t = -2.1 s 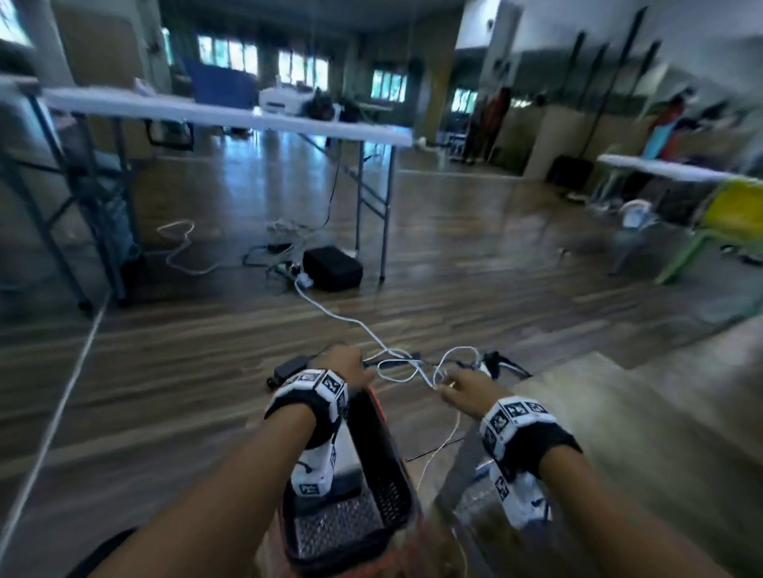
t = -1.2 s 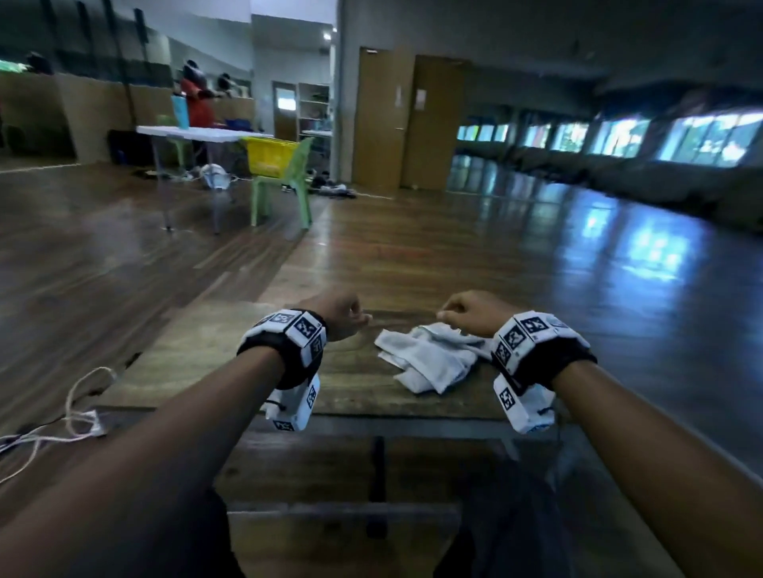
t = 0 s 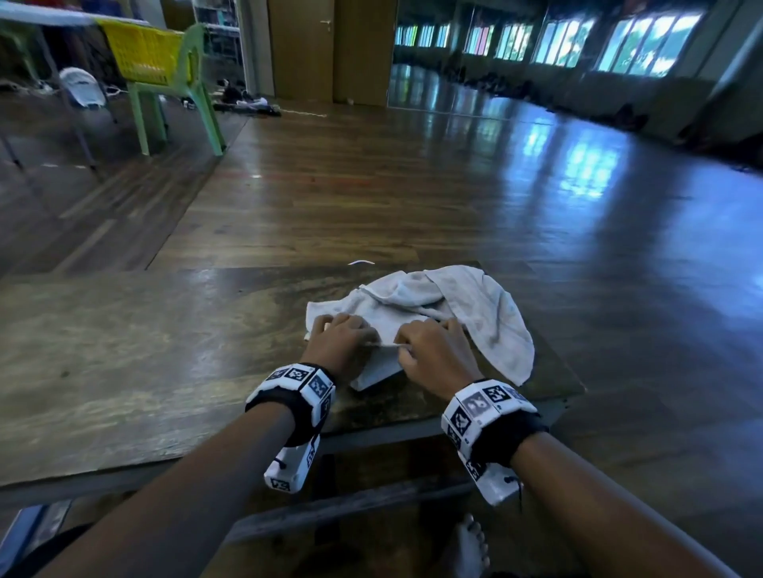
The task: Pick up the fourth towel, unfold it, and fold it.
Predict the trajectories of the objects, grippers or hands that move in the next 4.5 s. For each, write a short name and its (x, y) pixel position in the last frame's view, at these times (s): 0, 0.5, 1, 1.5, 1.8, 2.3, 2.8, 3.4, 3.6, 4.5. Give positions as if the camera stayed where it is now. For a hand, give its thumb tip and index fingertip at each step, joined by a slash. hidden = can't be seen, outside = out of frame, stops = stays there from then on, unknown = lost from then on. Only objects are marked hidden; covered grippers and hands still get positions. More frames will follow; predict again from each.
white towel with checkered stripe: (381, 324) (388, 299) (353, 87) outside (196, 198) outside (214, 335) (272, 413) (275, 405) (262, 389)
left hand: (368, 346)/(378, 342) (294, 230)/(293, 240) outside unknown
right hand: (401, 344)/(399, 342) (486, 196)/(478, 202) outside unknown

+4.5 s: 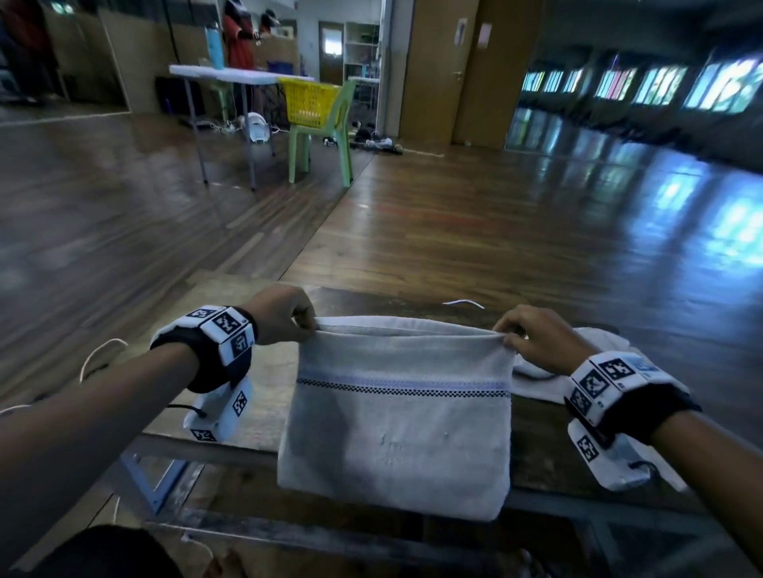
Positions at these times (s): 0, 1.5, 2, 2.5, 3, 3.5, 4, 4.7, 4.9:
white towel with checkered stripe: (399, 417) (434, 344) (402, 453) (403, 440) (400, 424) (406, 394) stops
left hand: (310, 332)/(311, 329) (278, 312)/(284, 310) (291, 415)/(297, 409) (313, 387)/(315, 384) (309, 368)/(315, 362) (304, 406)/(315, 380) (317, 410)/(325, 411) (348, 427)/(352, 415) (377, 422)/(381, 414)
right hand: (506, 336)/(494, 336) (599, 342)/(586, 336) (516, 435)/(508, 429) (495, 405)/(493, 408) (492, 387)/(486, 382) (511, 433)/(504, 417) (502, 436)/(486, 426) (472, 427)/(464, 417) (445, 425)/(440, 420)

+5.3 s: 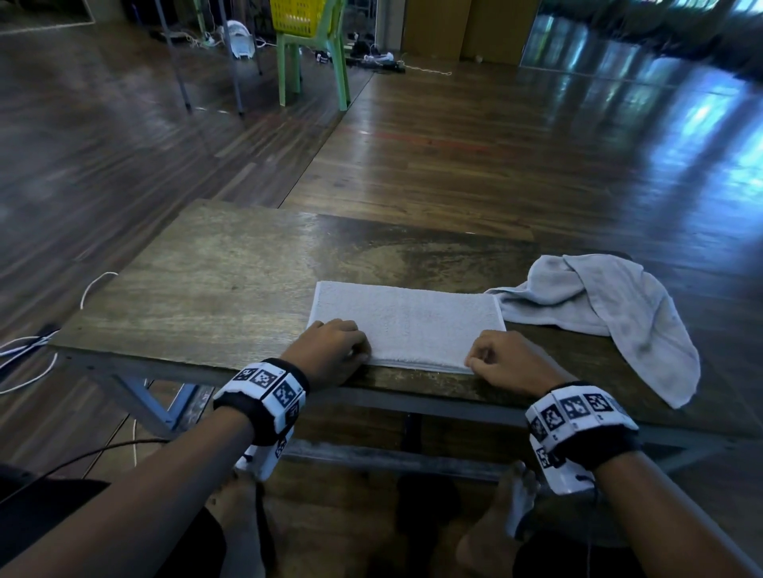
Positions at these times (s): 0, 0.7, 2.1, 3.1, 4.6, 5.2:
white towel with checkered stripe: (409, 325) (354, 331) (381, 323) (409, 372) (420, 366) (414, 365)
left hand: (367, 352)/(368, 350) (319, 339)/(297, 356) (406, 376)/(413, 353) (378, 330)/(382, 327) (404, 342)/(399, 311) (368, 334)/(351, 354)
right hand: (468, 361)/(469, 366) (328, 282)/(325, 269) (433, 305)/(430, 304) (448, 331)/(437, 319) (437, 346)/(440, 319) (468, 332)/(471, 364)

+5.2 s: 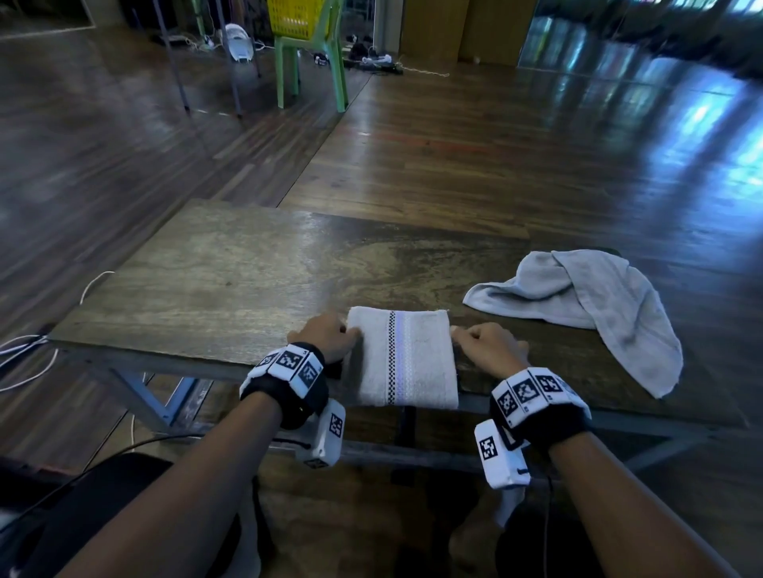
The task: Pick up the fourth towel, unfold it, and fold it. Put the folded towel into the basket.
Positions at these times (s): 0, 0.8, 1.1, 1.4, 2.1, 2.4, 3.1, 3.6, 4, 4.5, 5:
white towel with checkered stripe: (403, 358) (407, 353) (424, 314) (400, 254) outside outside outside outside outside stops
left hand: (358, 327)/(341, 346) (366, 330)/(363, 337) (363, 282)/(364, 282) (307, 200)/(306, 209) outside outside outside outside outside outside outside
right hand: (455, 325)/(459, 356) (449, 340)/(446, 344) (492, 296)/(483, 307) (508, 218)/(485, 241) outside outside outside outside outside outside outside

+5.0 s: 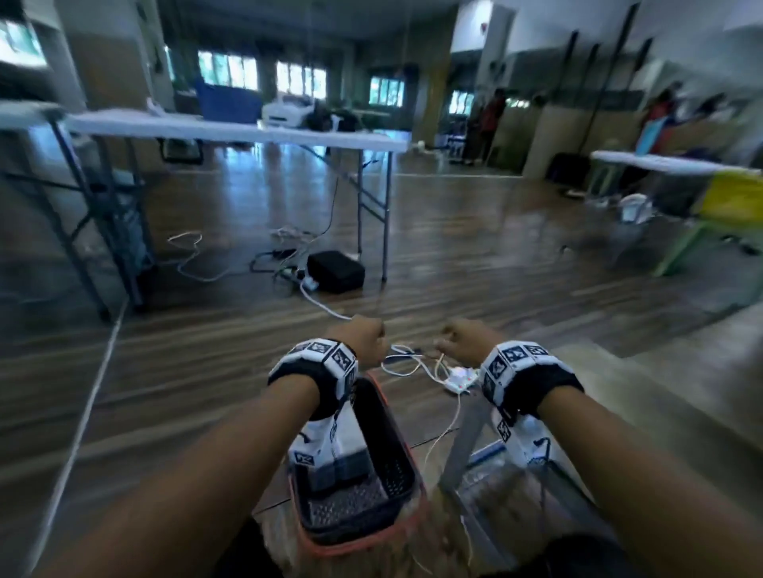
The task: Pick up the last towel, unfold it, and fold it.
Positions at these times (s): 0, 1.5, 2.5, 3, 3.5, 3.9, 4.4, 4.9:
left hand: (394, 341)/(382, 341) outside outside outside unknown

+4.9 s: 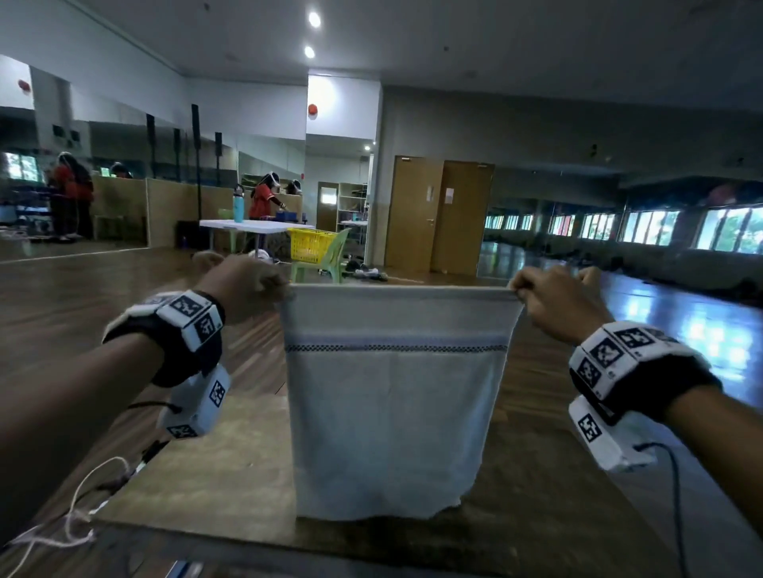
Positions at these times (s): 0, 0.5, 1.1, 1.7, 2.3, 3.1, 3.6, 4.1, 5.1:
white towel with checkered stripe: (393, 399) (380, 533) (383, 544) (383, 527) (405, 507) (416, 430) (411, 523) (408, 519) (405, 461)
left hand: (288, 290)/(284, 290) (289, 483)/(295, 489) (318, 461)/(321, 462) (313, 448)/(317, 445) (308, 422)/(311, 422) (319, 354)/(318, 351) (315, 522)/(320, 519) (327, 482)/(326, 482) (339, 422)/(342, 415)
right hand: (518, 281)/(507, 288) (475, 489)/(464, 493) (452, 469)/(447, 470) (459, 468)/(459, 467) (517, 446)/(515, 449) (528, 375)/(523, 376) (520, 540)/(508, 537) (483, 495)/(480, 496) (483, 445)/(476, 434)

